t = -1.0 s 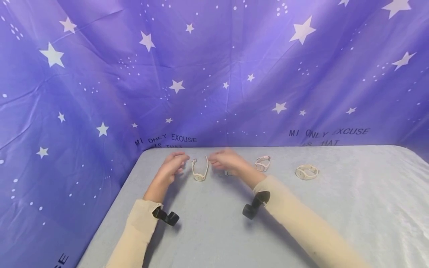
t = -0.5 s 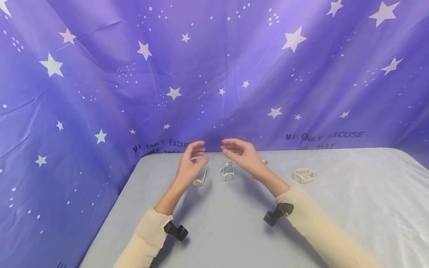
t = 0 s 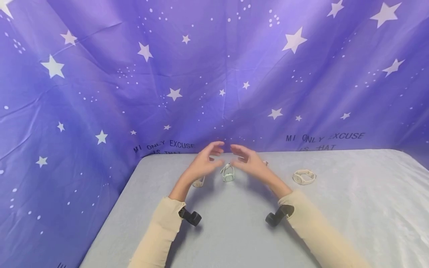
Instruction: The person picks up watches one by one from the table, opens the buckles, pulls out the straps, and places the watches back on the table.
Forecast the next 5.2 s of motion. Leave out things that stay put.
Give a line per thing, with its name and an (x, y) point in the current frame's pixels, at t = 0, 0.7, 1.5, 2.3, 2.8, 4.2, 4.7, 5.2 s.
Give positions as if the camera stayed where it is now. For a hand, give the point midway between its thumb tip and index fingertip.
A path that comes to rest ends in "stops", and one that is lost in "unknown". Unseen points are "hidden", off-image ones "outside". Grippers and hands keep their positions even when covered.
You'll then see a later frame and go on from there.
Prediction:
pale green wristwatch: (228, 173) (228, 173) (227, 173) (228, 175) (228, 176) (236, 171) stops
left hand: (226, 153) (229, 170) (227, 174) (227, 176) (227, 178) (237, 169) (237, 167) (240, 172)
right hand: (234, 154) (236, 167) (234, 170) (236, 172) (236, 174) (243, 168) (245, 166) (244, 169)

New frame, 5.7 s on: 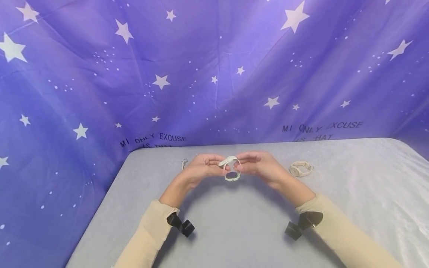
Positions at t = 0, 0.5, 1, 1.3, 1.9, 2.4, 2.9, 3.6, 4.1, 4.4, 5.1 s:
pale green wristwatch: (232, 169) (231, 169) (232, 170) (232, 173) (231, 177) (231, 176) (230, 175) (229, 176) stops

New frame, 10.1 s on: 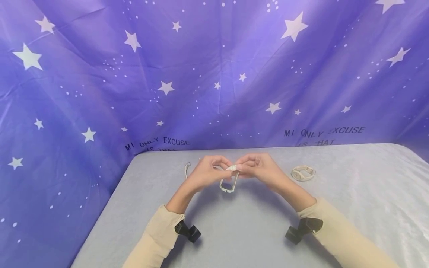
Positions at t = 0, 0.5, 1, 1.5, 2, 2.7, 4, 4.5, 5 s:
right hand: (239, 169) (239, 169) (239, 169) (241, 166) (239, 167) (242, 163) stops

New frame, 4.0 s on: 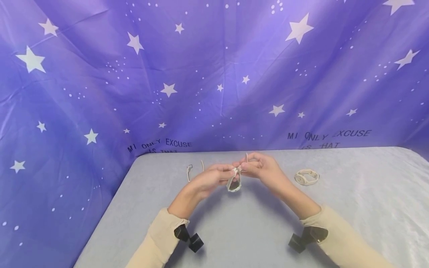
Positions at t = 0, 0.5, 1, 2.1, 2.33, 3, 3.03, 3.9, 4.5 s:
left hand: (241, 175) (242, 170) (244, 171) (244, 173) (243, 173) (238, 171) (238, 171) (237, 168) (233, 165)

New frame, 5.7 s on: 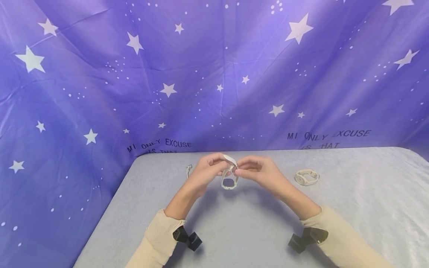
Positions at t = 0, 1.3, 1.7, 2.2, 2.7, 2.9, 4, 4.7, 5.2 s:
left hand: (235, 165) (235, 166) (238, 169) (237, 169) (237, 169) (237, 168) (236, 169) (234, 168) (227, 160)
right hand: (239, 170) (240, 169) (241, 168) (240, 169) (241, 166) (241, 166) (243, 167) (244, 167) (250, 162)

